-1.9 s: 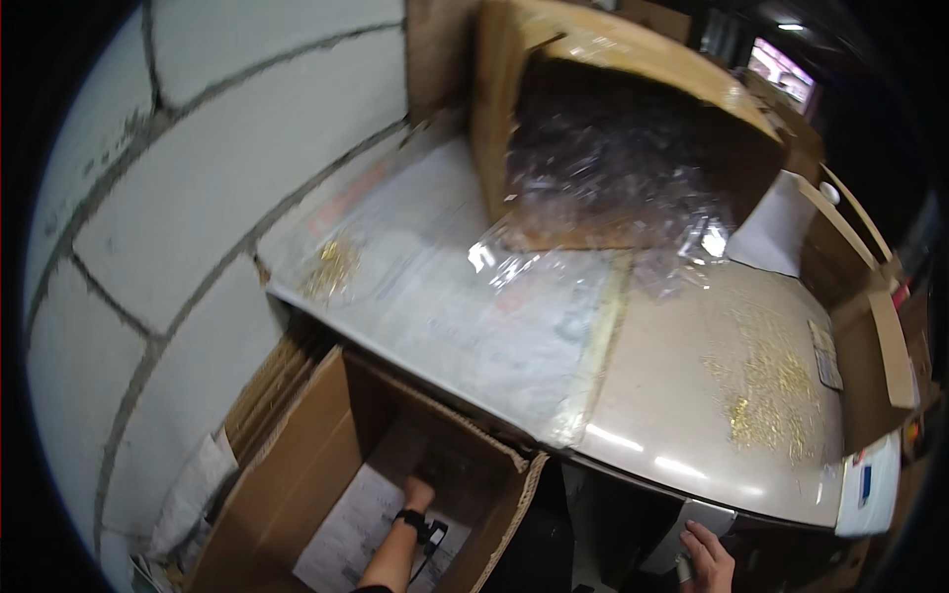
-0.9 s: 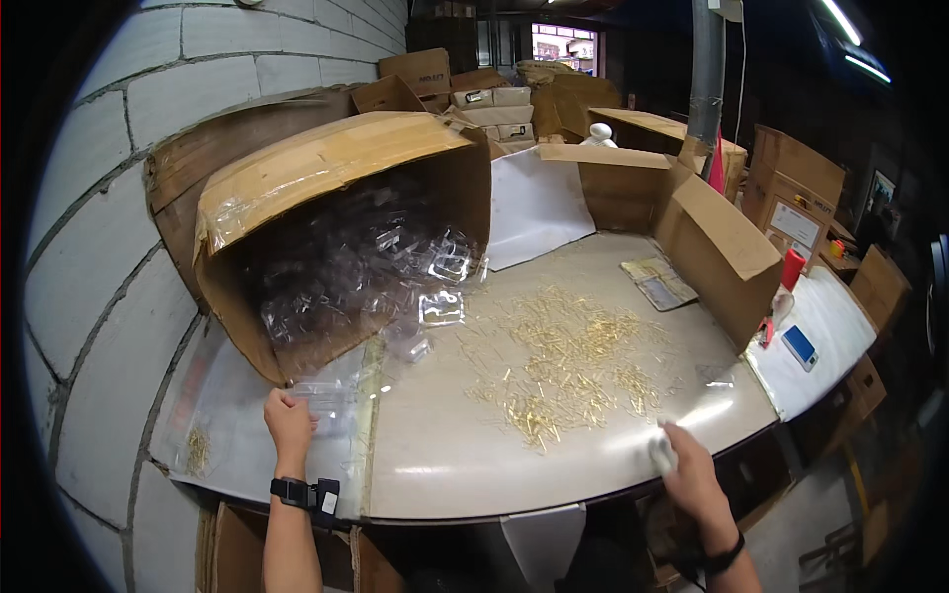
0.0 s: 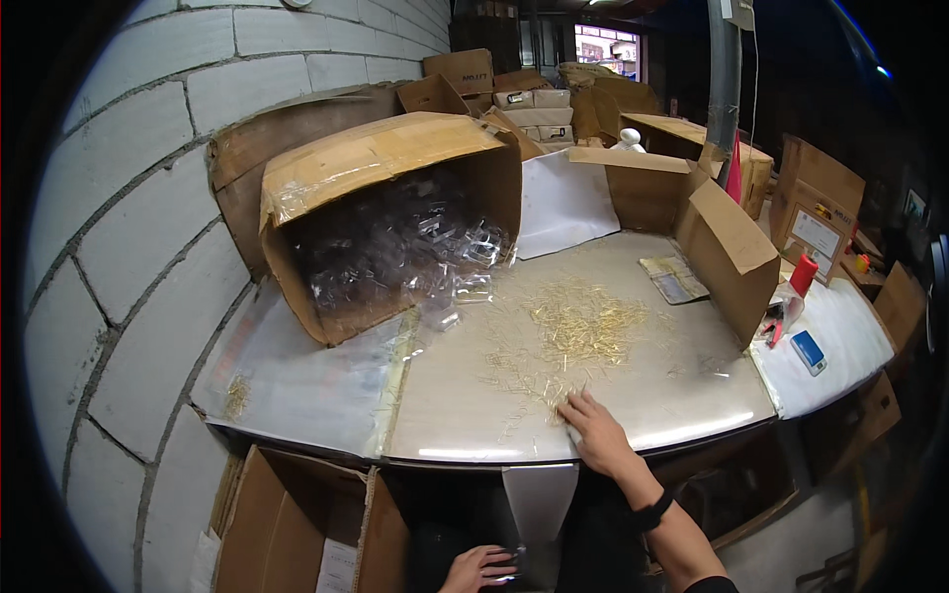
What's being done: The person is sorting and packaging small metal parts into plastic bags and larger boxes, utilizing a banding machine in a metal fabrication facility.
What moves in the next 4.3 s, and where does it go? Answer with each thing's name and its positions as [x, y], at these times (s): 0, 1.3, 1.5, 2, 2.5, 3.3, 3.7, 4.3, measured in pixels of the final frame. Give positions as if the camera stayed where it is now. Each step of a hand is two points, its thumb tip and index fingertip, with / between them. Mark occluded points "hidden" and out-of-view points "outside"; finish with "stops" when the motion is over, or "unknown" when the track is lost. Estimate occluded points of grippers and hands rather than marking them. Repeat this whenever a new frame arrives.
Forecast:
clear plastic clamshell case: [506, 565] [541, 557] [544, 558] [547, 556] [529, 565] [529, 575] [515, 565] [523, 566]
bunch of gold metal pins: [552, 391] [541, 527] [541, 538] [542, 547] [524, 561] [523, 577] [506, 573] [517, 568]
left hand: [485, 548]/[502, 549] [519, 533]/[537, 536] [519, 535]/[539, 538] [523, 537]/[540, 536] [508, 544]/[531, 550] [514, 552]/[532, 556] [501, 551]/[515, 546] [498, 543]/[522, 545]
right hand: [575, 431]/[562, 406] [561, 462]/[556, 436] [550, 480]/[548, 451] [558, 503]/[551, 477] [540, 581]/[519, 565] [530, 555]/[525, 540] [526, 581]/[511, 560] [539, 557]/[525, 537]

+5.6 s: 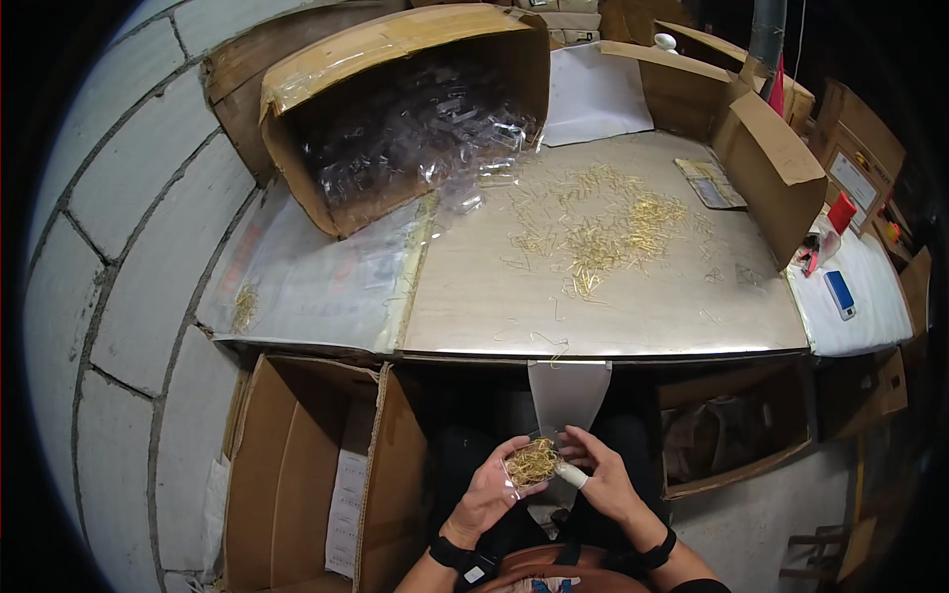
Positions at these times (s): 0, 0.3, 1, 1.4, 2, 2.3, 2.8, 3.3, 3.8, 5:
clear plastic clamshell case: [532, 463] [538, 465] [525, 468] [524, 482] [559, 473] [543, 489] [525, 471] [459, 458] [326, 428] hidden
bunch of gold metal pins: [532, 463] [538, 465] [526, 471] [526, 485] [559, 473] [543, 489] [525, 471] [457, 458] [325, 429] hidden
left hand: [514, 485]/[527, 440] [532, 491]/[531, 444] [513, 465]/[525, 451] [525, 479]/[525, 468] [537, 446]/[557, 451] [523, 461]/[546, 470] [494, 447]/[524, 447] [437, 433]/[461, 428] [300, 419]/[322, 412] [297, 379]/[299, 374]
right hand: [563, 464]/[566, 432] [565, 442]/[562, 429] [549, 461]/[541, 448] [522, 343]/[516, 314] [618, 453]/[607, 432] [579, 489]/[566, 461] [550, 491]/[539, 449] [498, 494]/[469, 455] [473, 446]/[444, 419] [604, 269]/[611, 237]

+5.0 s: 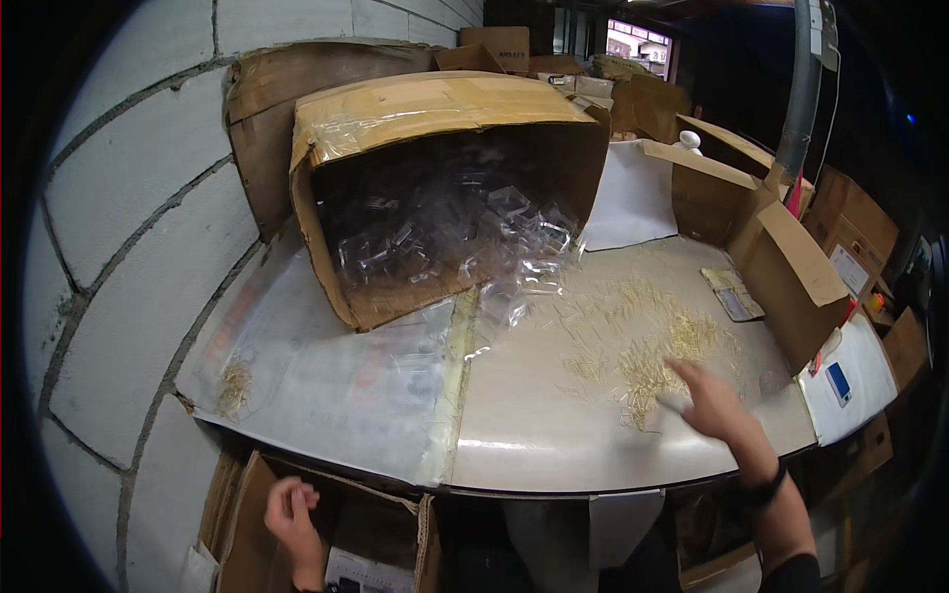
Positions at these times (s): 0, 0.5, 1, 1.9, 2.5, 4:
clear plastic clamshell case: hidden [416, 380] [499, 583] [598, 574] [578, 572] hidden
bunch of gold metal pins: [647, 380] [664, 393] [641, 431] [601, 559] [588, 568] hidden
left hand: [307, 484]/[309, 479] [403, 383]/[393, 382] [501, 580]/[500, 566] [576, 567]/[582, 549] [562, 550]/[582, 548] [611, 571]/[614, 553]
right hand: [667, 400]/[673, 366] [643, 430]/[641, 395] [659, 427]/[662, 395] [625, 564]/[622, 554] [619, 574]/[612, 553] [608, 592]/[605, 571]

